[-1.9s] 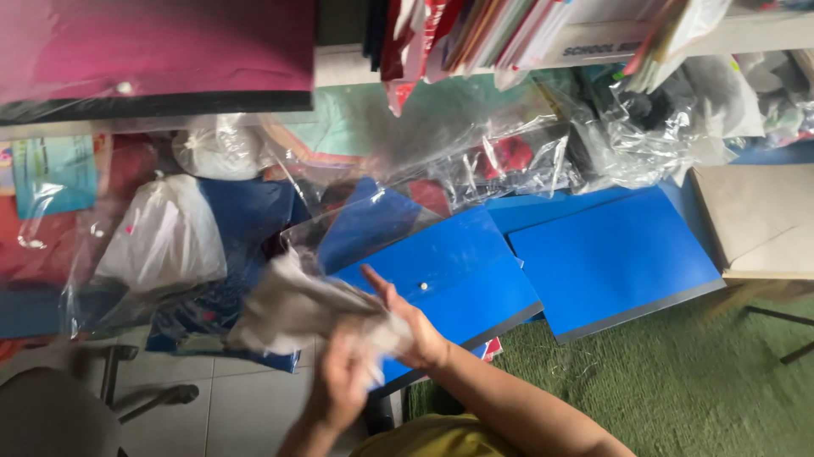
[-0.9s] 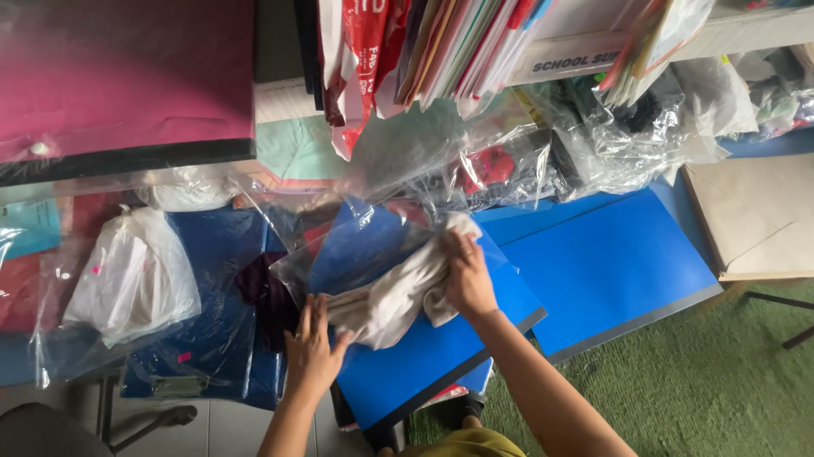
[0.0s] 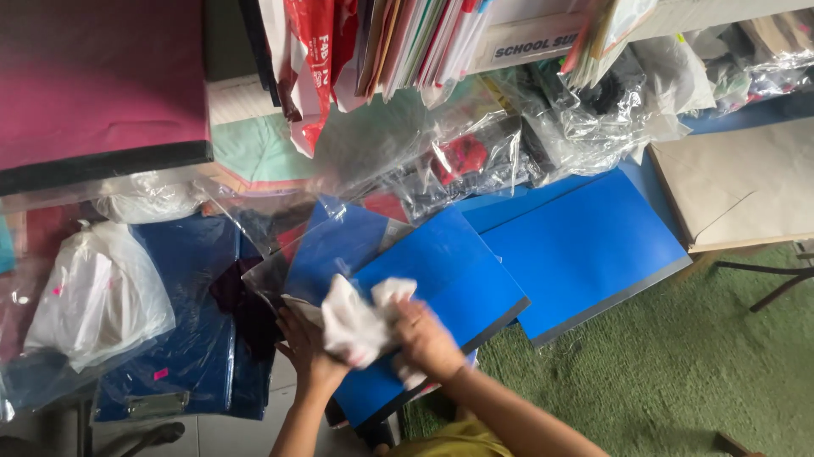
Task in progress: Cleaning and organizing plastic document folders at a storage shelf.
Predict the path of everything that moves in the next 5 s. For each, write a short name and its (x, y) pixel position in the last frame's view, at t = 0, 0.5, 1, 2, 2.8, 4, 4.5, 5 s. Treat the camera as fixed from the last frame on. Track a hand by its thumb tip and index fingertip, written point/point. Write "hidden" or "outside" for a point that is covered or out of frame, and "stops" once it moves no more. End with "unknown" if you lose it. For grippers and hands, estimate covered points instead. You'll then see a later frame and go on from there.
white cloth: (362, 324) (393, 315) (399, 311) (322, 311) (176, 350) (179, 375) (418, 362) (384, 375)
left hand: (364, 348)/(290, 306) (367, 352)/(297, 300) (366, 353)/(301, 298) (355, 332)/(309, 302) (186, 394)/(135, 368) (205, 398)/(191, 409) (334, 323)/(333, 302) (352, 324)/(342, 295)
right hand: (407, 335)/(399, 318) (433, 321)/(433, 289) (444, 306)/(451, 278) (338, 343)/(333, 312) (448, 299)/(472, 267) (390, 356)/(396, 311) (490, 307)/(500, 268) (410, 350)/(401, 325)

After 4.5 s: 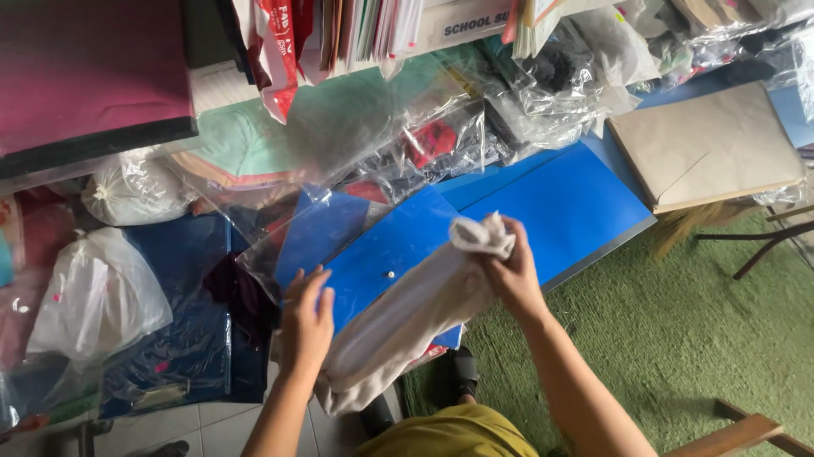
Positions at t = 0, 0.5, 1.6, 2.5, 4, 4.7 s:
white cloth: (407, 315) (380, 342) (420, 344) (443, 331) (433, 325) (444, 322)
left hand: (328, 289)/(325, 270) (348, 301)/(337, 275) (395, 280)/(403, 269) (391, 294)/(393, 291) (401, 288)/(400, 282) (400, 281)/(398, 279)
right hand: (468, 258)/(474, 222) (402, 317)/(393, 296) (429, 328)/(419, 300) (488, 283)/(491, 283) (419, 281)/(422, 262) (444, 254)/(457, 230)

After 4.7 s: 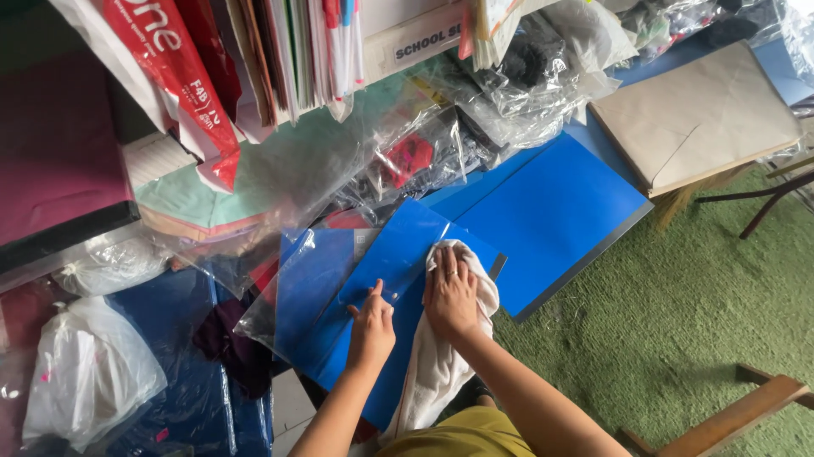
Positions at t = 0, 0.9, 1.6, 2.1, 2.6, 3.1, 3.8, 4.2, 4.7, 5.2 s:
white cloth: (439, 349) (437, 376) (432, 342) (436, 324) (401, 385) outside (51, 419) (105, 421) stops
blue document folder with snap button: (394, 305) (394, 305) (394, 305) (394, 305) (394, 305) (394, 305) (400, 323) (402, 316) (400, 322) (385, 344)
left hand: (389, 310)/(386, 307) (386, 325)/(378, 301) (386, 331)/(350, 293) (384, 326)/(348, 288) (374, 318)/(357, 291) (296, 419)/(309, 417) (7, 344)/outside (331, 387)/(320, 384) (348, 378)/(303, 391) (306, 407)/(259, 402)
right hand: (429, 278)/(440, 250) (436, 353)/(418, 348) (404, 319)/(392, 309) (421, 297)/(406, 272) (415, 356)/(399, 356) (332, 442)/(307, 415) (438, 380)/(424, 367) (490, 259)/(491, 237) (463, 271)/(478, 234) (471, 296)/(491, 260)

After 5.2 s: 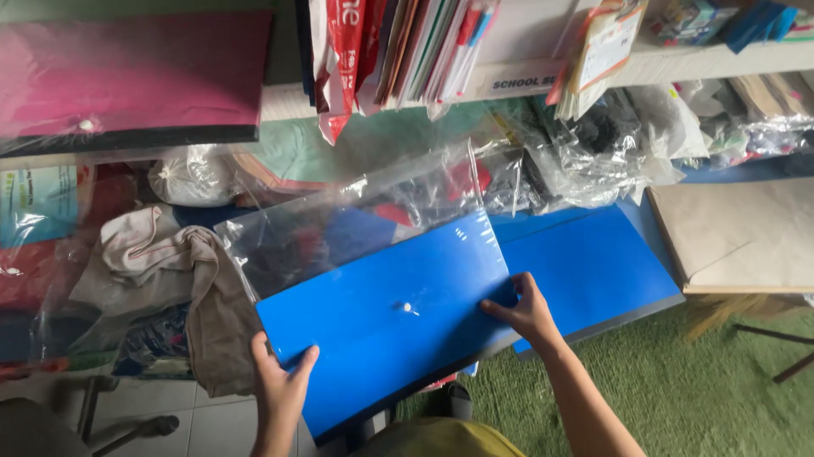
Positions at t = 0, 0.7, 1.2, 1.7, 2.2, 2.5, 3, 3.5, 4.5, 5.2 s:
blue document folder with snap button: (394, 324) (380, 353) (391, 357) (392, 359) (381, 361) (381, 363) (392, 365) (390, 301) (404, 276) (391, 343)
clear plastic sleeve: (366, 241) (361, 264) (371, 274) (377, 275) (367, 276) (371, 278) (384, 284) (397, 229) (413, 265) (382, 262)
left hand: (313, 348)/(276, 331) (289, 371)/(270, 345) (294, 364)/(293, 365) (298, 366)/(295, 362) (271, 356)/(271, 329) (260, 314)/(269, 311) (279, 325)/(286, 329) (281, 303)/(274, 293) (311, 286)/(305, 276) (292, 310)/(298, 307)
right hand: (483, 308)/(511, 284) (473, 325)/(486, 306) (488, 339)/(488, 319) (494, 343)/(494, 325) (499, 279)/(476, 273) (491, 290)/(475, 281) (497, 297)/(483, 289) (508, 258)/(506, 244) (474, 248)/(483, 240) (485, 304)/(479, 292)

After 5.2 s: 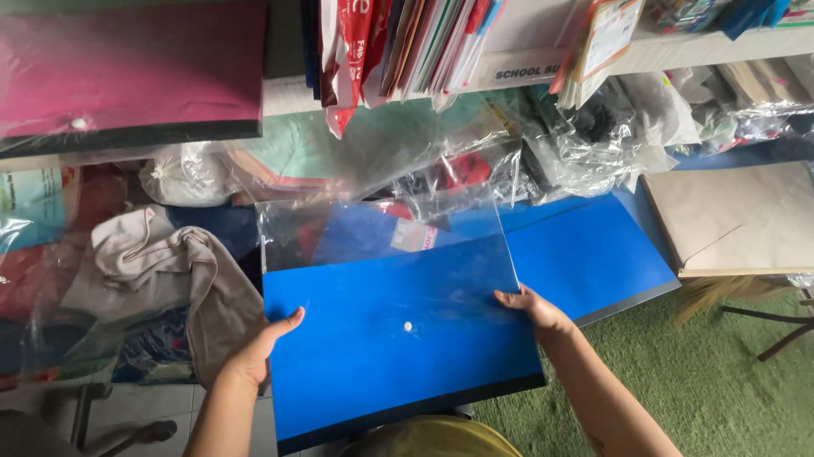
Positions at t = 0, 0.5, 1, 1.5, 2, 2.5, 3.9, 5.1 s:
blue document folder with snap button: (403, 340) (415, 338) (420, 359) (424, 353) (412, 332) (404, 297) (518, 326) (497, 318)
clear plastic sleeve: (388, 260) (395, 244) (396, 278) (408, 265) (402, 250) (380, 234) (386, 301) (406, 202)
left hand: (302, 312)/(306, 309) (257, 299)/(309, 305) (281, 325)/(321, 311) (283, 303)/(309, 293) (287, 276)/(292, 280) (326, 289)/(316, 279) (360, 289)/(345, 263) (385, 136)/(391, 172)
right hand: (494, 297)/(487, 285) (524, 276)/(494, 276) (525, 303)/(496, 304) (535, 297)/(515, 299) (509, 288)/(499, 280) (498, 239)/(513, 216) (567, 351)/(581, 332) (535, 351)/(542, 359)

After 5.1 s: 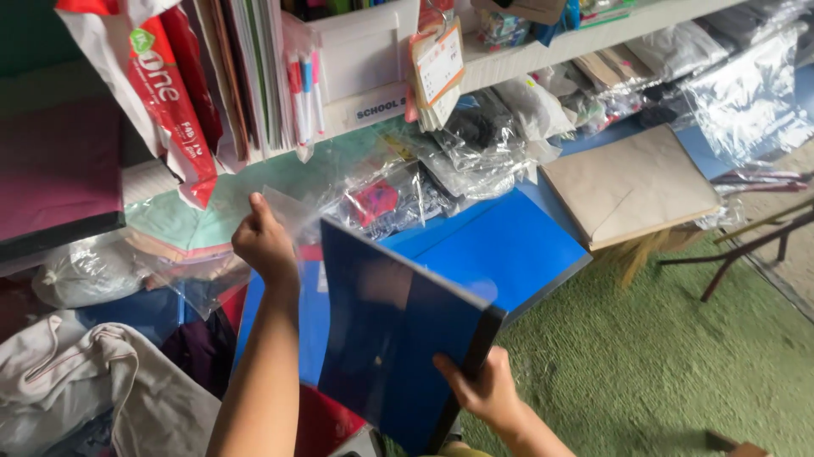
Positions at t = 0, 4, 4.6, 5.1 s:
blue document folder with snap button: (401, 336) (502, 276) stops
clear plastic sleeve: (299, 248) (348, 263) (336, 268) (313, 279)
right hand: (440, 359)/(449, 364) (322, 260)/(323, 267) (377, 293)/(375, 274) (423, 276)/(424, 241)

